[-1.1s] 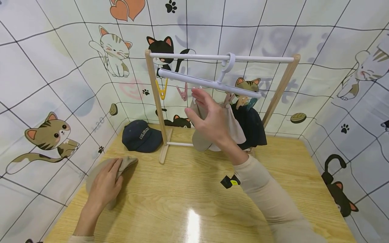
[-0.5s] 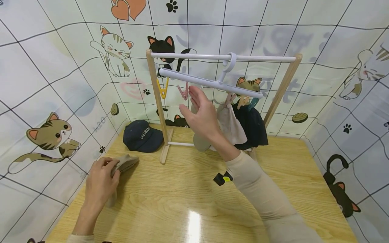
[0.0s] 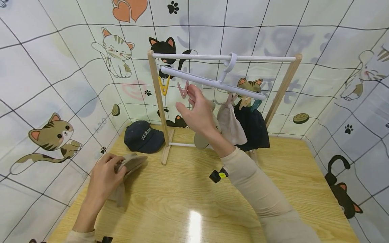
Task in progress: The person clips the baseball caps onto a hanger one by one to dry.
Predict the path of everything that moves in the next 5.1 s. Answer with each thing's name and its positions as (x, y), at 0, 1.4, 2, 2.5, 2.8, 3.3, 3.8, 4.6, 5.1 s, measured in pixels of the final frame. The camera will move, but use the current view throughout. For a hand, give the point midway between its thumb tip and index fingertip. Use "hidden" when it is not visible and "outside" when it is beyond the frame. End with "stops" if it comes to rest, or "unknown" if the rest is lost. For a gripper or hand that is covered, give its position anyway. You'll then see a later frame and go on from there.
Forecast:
beige baseball cap: (125, 174) (153, 184) (163, 183) (167, 180) (172, 178) (181, 171) (184, 167) (186, 158) (188, 154)
left hand: (127, 164) (160, 162) (168, 160) (175, 158) (177, 156) (179, 152) (181, 144) (182, 132) (183, 127)

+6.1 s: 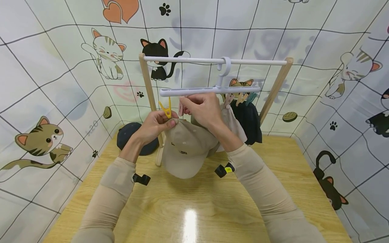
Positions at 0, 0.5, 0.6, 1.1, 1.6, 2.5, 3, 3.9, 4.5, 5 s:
beige baseball cap: (185, 149) (186, 149) (186, 149) (187, 148) (188, 148) (186, 147) (188, 145) (189, 140) (185, 139) (185, 139)
left hand: (179, 121) (179, 120) (179, 120) (179, 119) (179, 117) (178, 115) (180, 115) (179, 109) (169, 113) (150, 119)

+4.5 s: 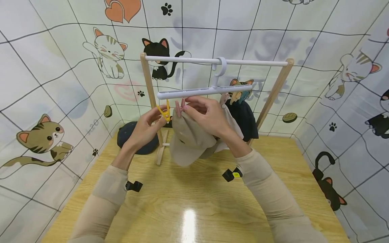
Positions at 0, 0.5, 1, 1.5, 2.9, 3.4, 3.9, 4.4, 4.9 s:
navy Colorado baseball cap: (128, 134) (128, 134) (128, 134) (140, 139) (139, 138) (140, 137) (139, 139) stops
left hand: (170, 112) (151, 118) (137, 124) (130, 129) (123, 130) (120, 129) (121, 130) (119, 132) (120, 127)
right hand: (187, 104) (188, 106) (188, 107) (190, 110) (167, 110) (166, 105) stops

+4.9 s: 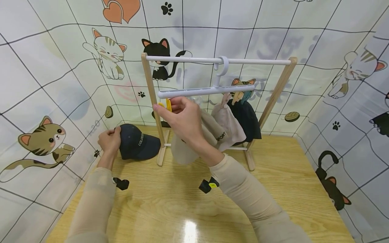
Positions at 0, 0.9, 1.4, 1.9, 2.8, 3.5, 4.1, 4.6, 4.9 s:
navy Colorado baseball cap: (139, 143) (132, 145) (132, 148) (131, 150) (140, 153) (155, 157) (162, 161) (172, 158) (175, 154)
left hand: (120, 129) (125, 123) (130, 123) (132, 124) (143, 129) (156, 136) (158, 143) (164, 140) (167, 136)

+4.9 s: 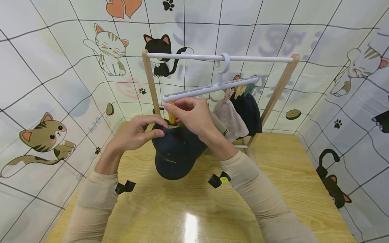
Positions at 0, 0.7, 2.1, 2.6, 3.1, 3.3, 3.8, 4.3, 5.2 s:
navy Colorado baseball cap: (177, 151) (178, 150) (180, 152) (180, 152) (180, 152) (180, 151) (181, 150) (178, 148) (180, 141)
left hand: (169, 133) (169, 128) (171, 127) (172, 125) (172, 123) (172, 123) (171, 122) (169, 121) (167, 116)

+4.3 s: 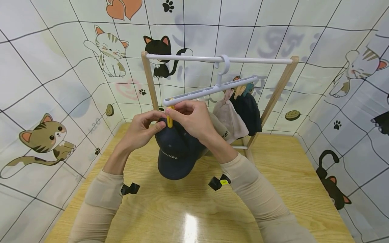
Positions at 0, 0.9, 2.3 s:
navy Colorado baseball cap: (178, 149) (180, 142) (177, 130)
left hand: (169, 122) (167, 117) (166, 104)
right hand: (170, 111) (174, 110) (215, 151)

